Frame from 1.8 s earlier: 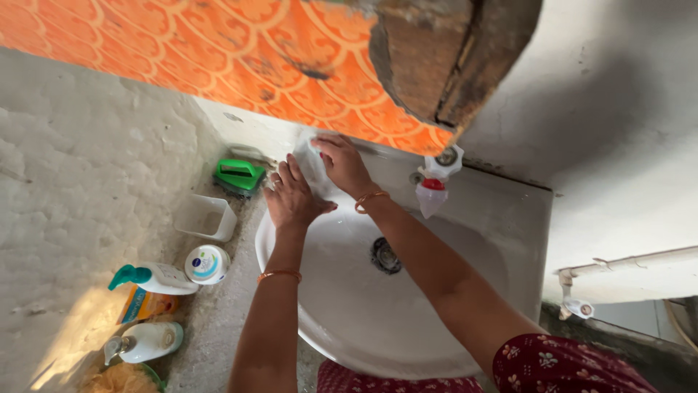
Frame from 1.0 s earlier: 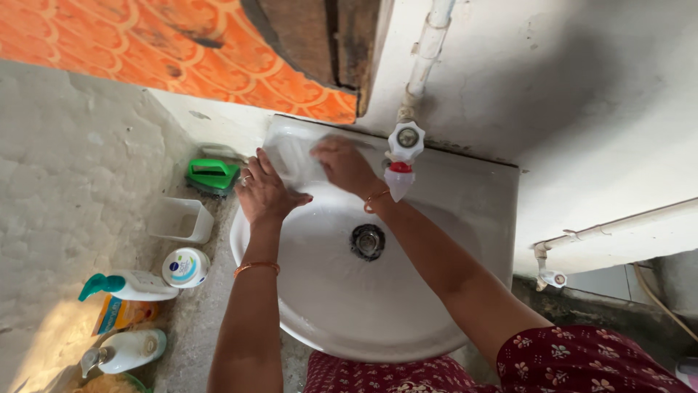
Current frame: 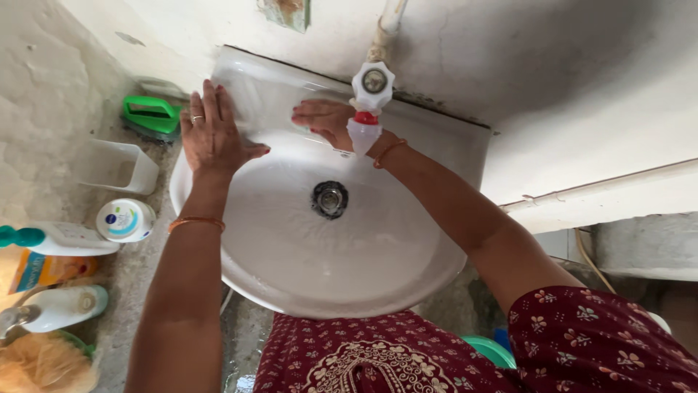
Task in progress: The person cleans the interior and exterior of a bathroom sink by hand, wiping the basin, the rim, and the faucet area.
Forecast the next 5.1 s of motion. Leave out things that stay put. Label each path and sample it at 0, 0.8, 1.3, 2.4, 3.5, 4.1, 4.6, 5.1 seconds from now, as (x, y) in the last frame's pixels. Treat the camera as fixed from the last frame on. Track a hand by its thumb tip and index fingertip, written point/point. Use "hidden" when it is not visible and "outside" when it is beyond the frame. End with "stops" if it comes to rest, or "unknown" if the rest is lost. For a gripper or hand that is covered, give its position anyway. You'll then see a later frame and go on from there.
small grey soapy scrub pad: (306, 127) (320, 136) (329, 142) hidden hidden hidden (291, 93) (286, 91)
left hand: (265, 153)/(216, 84) (264, 157)/(233, 95) (265, 154)/(233, 91) (272, 152)/(240, 89) (271, 154)/(239, 90) stops
right hand: (312, 132)/(294, 120) (314, 148)/(299, 137) (319, 146)/(316, 137) (332, 135)/(318, 122) (303, 132)/(285, 118) (289, 132)/(273, 119) (294, 114)/(278, 101) (308, 136)/(290, 124)

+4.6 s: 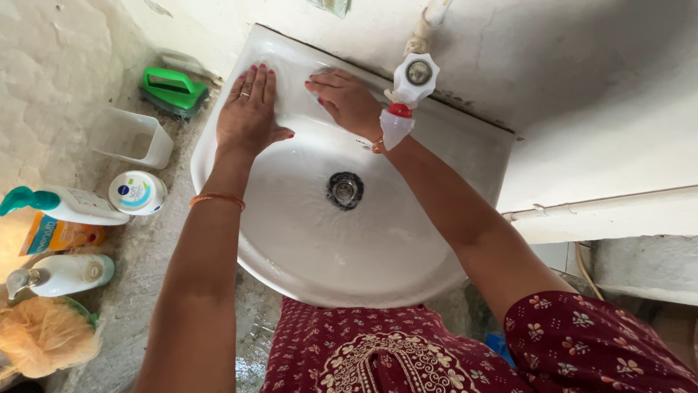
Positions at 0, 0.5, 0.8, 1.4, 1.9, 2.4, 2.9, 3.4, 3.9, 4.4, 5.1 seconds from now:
right hand: (321, 100)/(307, 85) (333, 125)/(317, 110) (315, 96)/(300, 81) (324, 106)/(310, 91) (316, 129)/(299, 118) (384, 125)/(390, 101) (414, 124)/(417, 107) (414, 127)/(414, 108) (423, 132)/(432, 114) (434, 137)/(441, 116) (438, 134)/(438, 120)

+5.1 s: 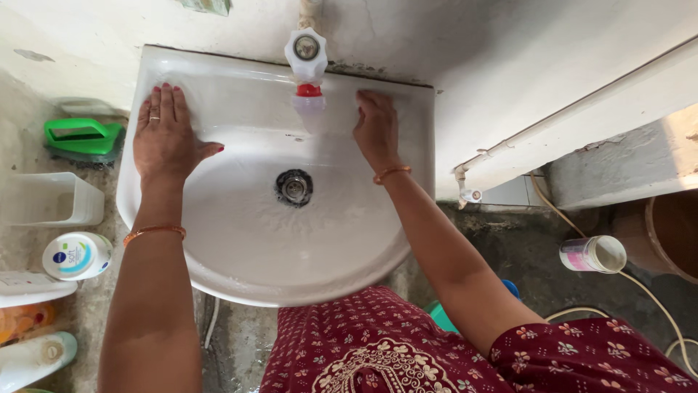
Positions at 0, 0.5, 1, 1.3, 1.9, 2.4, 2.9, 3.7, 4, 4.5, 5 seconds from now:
left hand: (222, 149)/(174, 87) (226, 149)/(175, 84) (225, 147)/(176, 85) (224, 148)/(174, 84) (223, 147)/(173, 82) (227, 150)/(177, 85) (229, 148)/(179, 83) (200, 165)/(168, 119) (235, 208)/(197, 171) (256, 232)/(228, 196) (258, 235)/(239, 204)
right hand: (359, 109)/(355, 95) (241, 129)/(242, 96) (326, 154)/(331, 96) (278, 157)/(275, 92) (303, 156)/(303, 96) (269, 158)/(263, 89) (288, 142)/(280, 89) (393, 197)/(385, 191) (315, 251)/(320, 236) (312, 229)/(330, 191) (316, 195)/(300, 183)

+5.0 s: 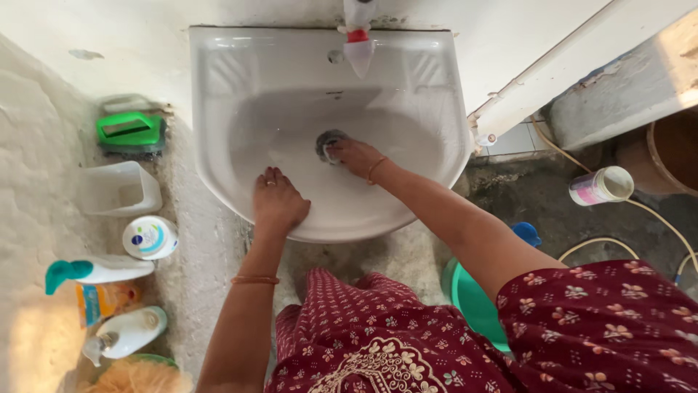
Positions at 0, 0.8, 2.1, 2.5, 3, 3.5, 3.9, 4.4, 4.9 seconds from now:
small grey soapy scrub pad: (330, 154) (353, 160) (297, 160) (376, 125) (270, 110) (310, 169) (342, 216) hidden hidden
left hand: (302, 199)/(279, 174) (308, 200)/(292, 175) (295, 192)/(275, 164) (297, 194)/(282, 171) (302, 195)/(279, 168) (301, 181)/(266, 159) (305, 177)/(274, 164) (313, 202)/(291, 173) (320, 207)/(297, 180)
right hand: (345, 159)/(328, 150) (360, 167)/(355, 165) (303, 170)/(299, 165) (388, 141)/(388, 143) (293, 135)/(294, 134) (381, 186)/(378, 167) (354, 222)/(336, 218) (384, 204)/(392, 195) (397, 174)/(395, 138)

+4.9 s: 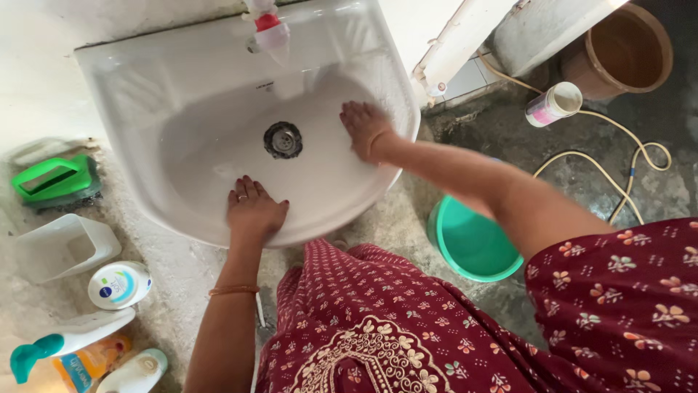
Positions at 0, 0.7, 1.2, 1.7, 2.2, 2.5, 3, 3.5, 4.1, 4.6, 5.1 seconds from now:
left hand: (283, 201)/(252, 180) (279, 198)/(249, 175) (289, 194)/(265, 169) (233, 121)/(192, 88) (228, 100)/(178, 41) (229, 106)/(203, 44) (229, 104)/(221, 32) (232, 106)/(222, 39) (238, 107)/(223, 54) (241, 112)/(229, 68) (241, 107)/(226, 64)
right hand: (351, 146)/(339, 110) (310, 194)/(296, 158) (305, 177)/(289, 149) (331, 72)/(314, 53) (225, 55)/(226, 27) (323, 35)/(322, 6) (269, 59)/(279, 28) (290, 46)/(285, 37) (280, 31)/(283, 31) (302, 24)/(299, 24) (316, 23)/(317, 21)

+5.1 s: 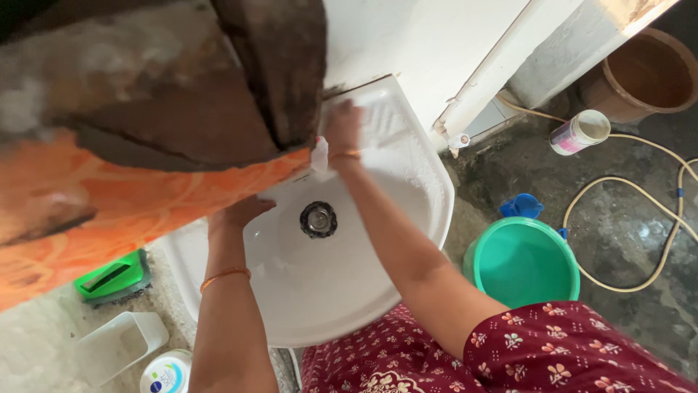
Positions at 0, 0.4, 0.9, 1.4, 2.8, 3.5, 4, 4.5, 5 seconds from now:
right hand: (333, 113)/(333, 110) (378, 95)/(377, 93) (364, 108)/(359, 89) (360, 112)/(356, 88) (295, 140)/(293, 127) (347, 98)/(345, 96) (317, 129)/(318, 124) (371, 92)/(367, 89) (374, 102)/(362, 93)

